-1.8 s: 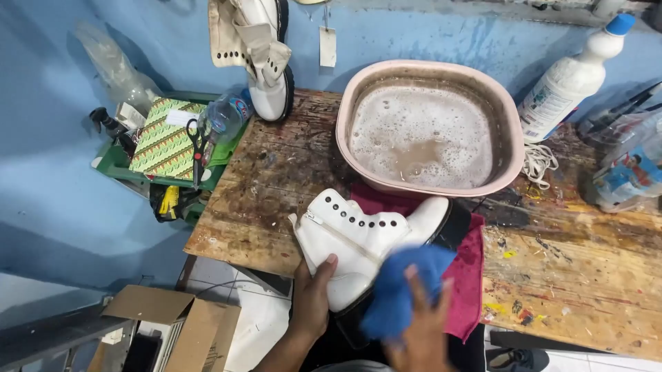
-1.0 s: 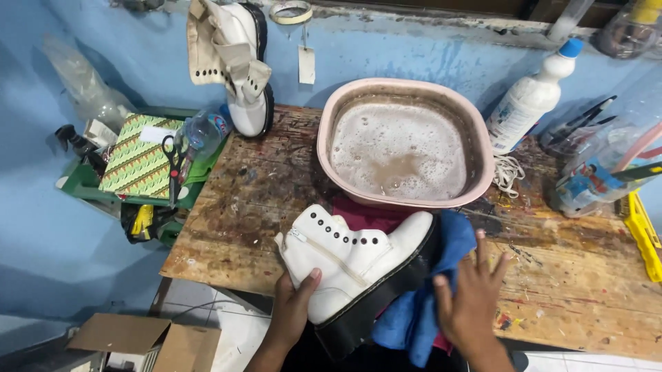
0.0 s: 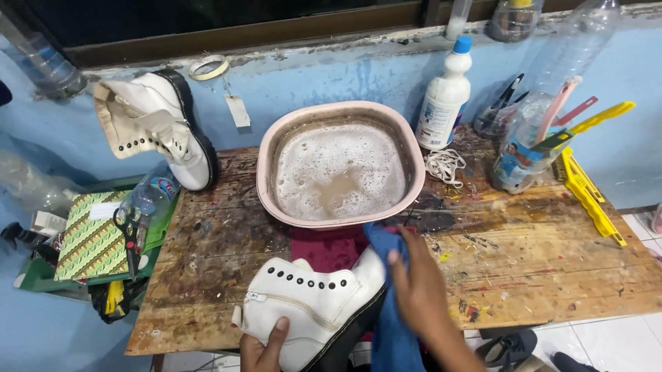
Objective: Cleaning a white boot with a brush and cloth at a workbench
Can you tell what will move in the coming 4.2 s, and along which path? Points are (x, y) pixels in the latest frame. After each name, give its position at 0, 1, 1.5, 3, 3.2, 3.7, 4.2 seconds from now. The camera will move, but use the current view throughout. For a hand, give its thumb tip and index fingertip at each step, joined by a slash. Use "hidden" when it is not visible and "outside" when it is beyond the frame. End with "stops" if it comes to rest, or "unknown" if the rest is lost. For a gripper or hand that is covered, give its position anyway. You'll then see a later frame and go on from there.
white boot with black sole: (321, 305) (315, 293) (318, 296) (341, 282) (328, 281) (311, 276) (325, 279)
blue cloth: (393, 300) (426, 290) (409, 301) (430, 291) (408, 295) (364, 327) hidden
left hand: (283, 321)/(284, 310) (273, 304)/(269, 288) (278, 305)/(275, 288) (286, 290)/(298, 283) (277, 298)/(279, 275) (259, 311)/(252, 291) (271, 305)/(269, 282)
right hand: (391, 251)/(398, 226) (444, 237)/(419, 231) (407, 239)/(408, 245) (461, 283)/(470, 227) (388, 321)/(404, 273) (369, 313)/(374, 311) unknown

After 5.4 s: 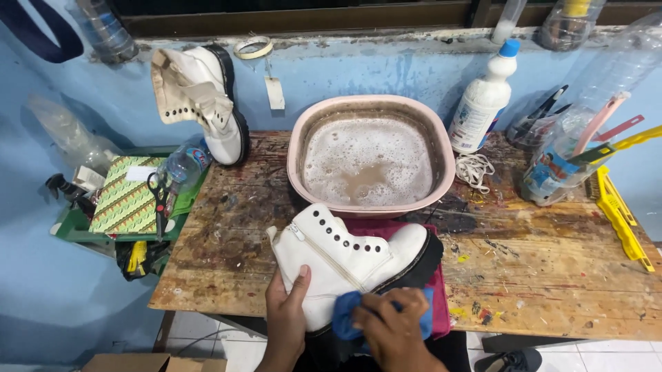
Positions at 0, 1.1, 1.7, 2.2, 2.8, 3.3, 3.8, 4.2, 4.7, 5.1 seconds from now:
white boot with black sole: (350, 269) (356, 269) (348, 267) (341, 264) (338, 269) (338, 271) (340, 266) (338, 270) (334, 268) (339, 263)
blue cloth: (367, 312) (391, 307) (382, 310) (418, 290) (336, 347) (353, 341) (343, 339) (354, 315) (363, 309) (328, 346)
left hand: (306, 266)/(303, 246) (313, 265)/(310, 245) (302, 258)/(305, 240) (296, 251)/(301, 239) (292, 260)/(295, 250) stops
right hand: (360, 316)/(357, 317) (392, 300)/(389, 301) (380, 297)/(377, 297) (427, 263)/(426, 257) (328, 338)/(325, 333) (339, 341)/(334, 328) (338, 342)/(333, 332) (346, 333)/(349, 318) (404, 274)/(409, 266) (346, 348)/(341, 340)

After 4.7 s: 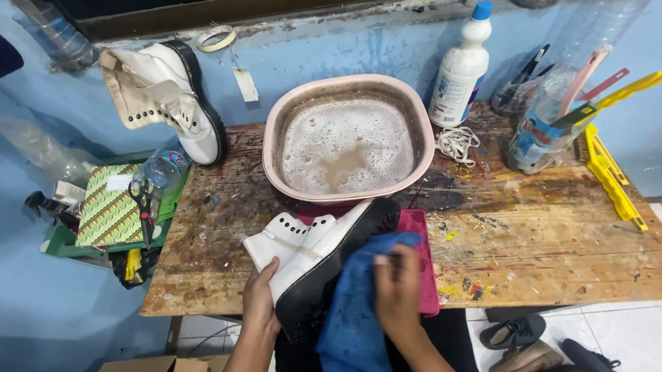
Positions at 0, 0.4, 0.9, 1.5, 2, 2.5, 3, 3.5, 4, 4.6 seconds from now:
white boot with black sole: (319, 263) (323, 258) (325, 260) (330, 269) (357, 274) (350, 278) (353, 285) (352, 282) (339, 271) (350, 264)
blue cloth: (359, 300) (329, 339) (306, 369) (325, 371) (472, 335) (549, 224) (538, 214) stops
left hand: (277, 260)/(279, 255) (278, 258)/(278, 252) (277, 259)/(280, 254) (278, 270)/(273, 253) (304, 259)/(303, 241) (288, 263)/(267, 235) (306, 303)/(286, 283) (301, 298)/(303, 294) (300, 285)/(303, 257) (298, 243)/(284, 244)
right hand: (387, 263)/(391, 254) (337, 342)/(332, 335) outside outside (531, 332)/(549, 324) (522, 228)/(535, 212) (505, 236)/(510, 224) (506, 236)/(510, 228) (503, 233)/(509, 224) (492, 237)/(502, 229)

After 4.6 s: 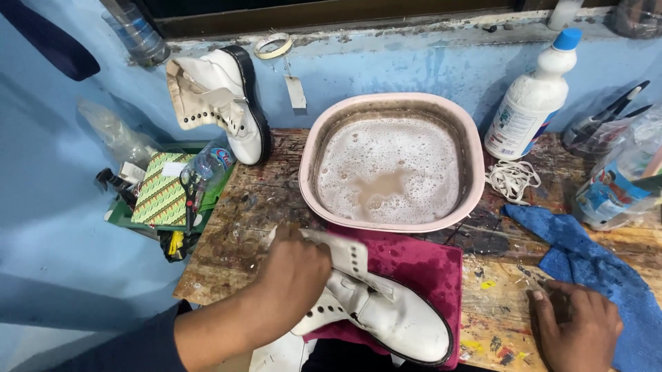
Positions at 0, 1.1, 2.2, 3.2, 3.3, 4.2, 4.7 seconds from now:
white boot with black sole: (367, 302) (378, 312) (338, 312) (117, 266) (95, 251) (113, 229) (95, 241)
left hand: (319, 269)/(305, 267) (350, 274)/(351, 260) (251, 252)/(244, 264) (84, 345)/(89, 344) (115, 363)/(119, 359) (154, 349)/(156, 348) outside
right hand: (537, 295)/(551, 288) outside/(441, 317) outside/(435, 340) (149, 283)/(101, 221) (139, 272)/(94, 203) (138, 272)/(173, 173) (127, 277)/(145, 200)

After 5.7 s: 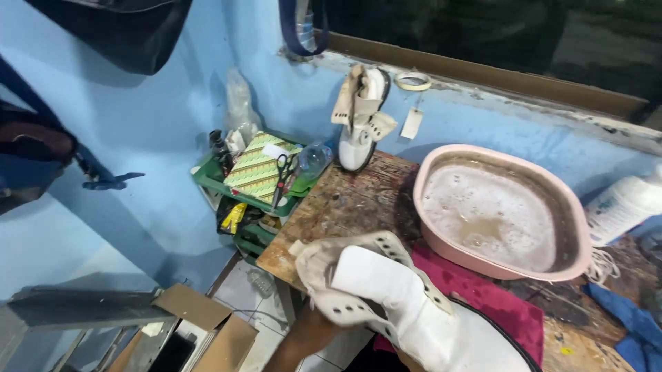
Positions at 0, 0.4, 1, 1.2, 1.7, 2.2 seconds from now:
white boot with black sole: (414, 315) (464, 322) (450, 297) (451, 291) (492, 320) (485, 289)
left hand: (359, 313)/(349, 285) (368, 266)/(362, 242) (445, 233)/(433, 231) (432, 227)/(429, 219) (451, 249)/(454, 232) (485, 246)/(487, 229)

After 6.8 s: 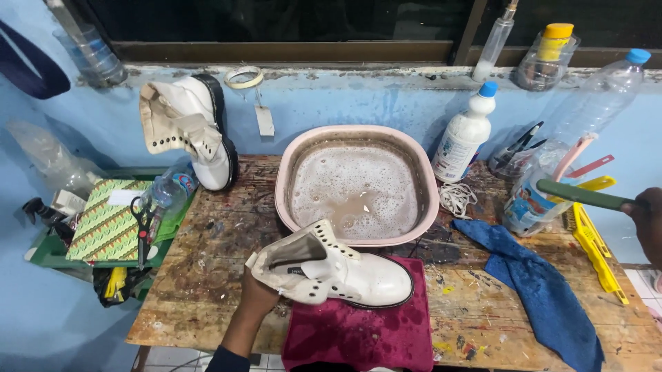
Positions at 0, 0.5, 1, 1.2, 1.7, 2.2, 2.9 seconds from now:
green-handled brush: (590, 196) (593, 195) (596, 193) (574, 203) (359, 317) (351, 317) (326, 279)
left hand: (297, 273)/(285, 247) (288, 264)/(288, 258) (297, 278)/(295, 251) (293, 273)/(301, 261) (293, 252)/(301, 244) (277, 254)/(300, 239) (274, 260)/(295, 244)

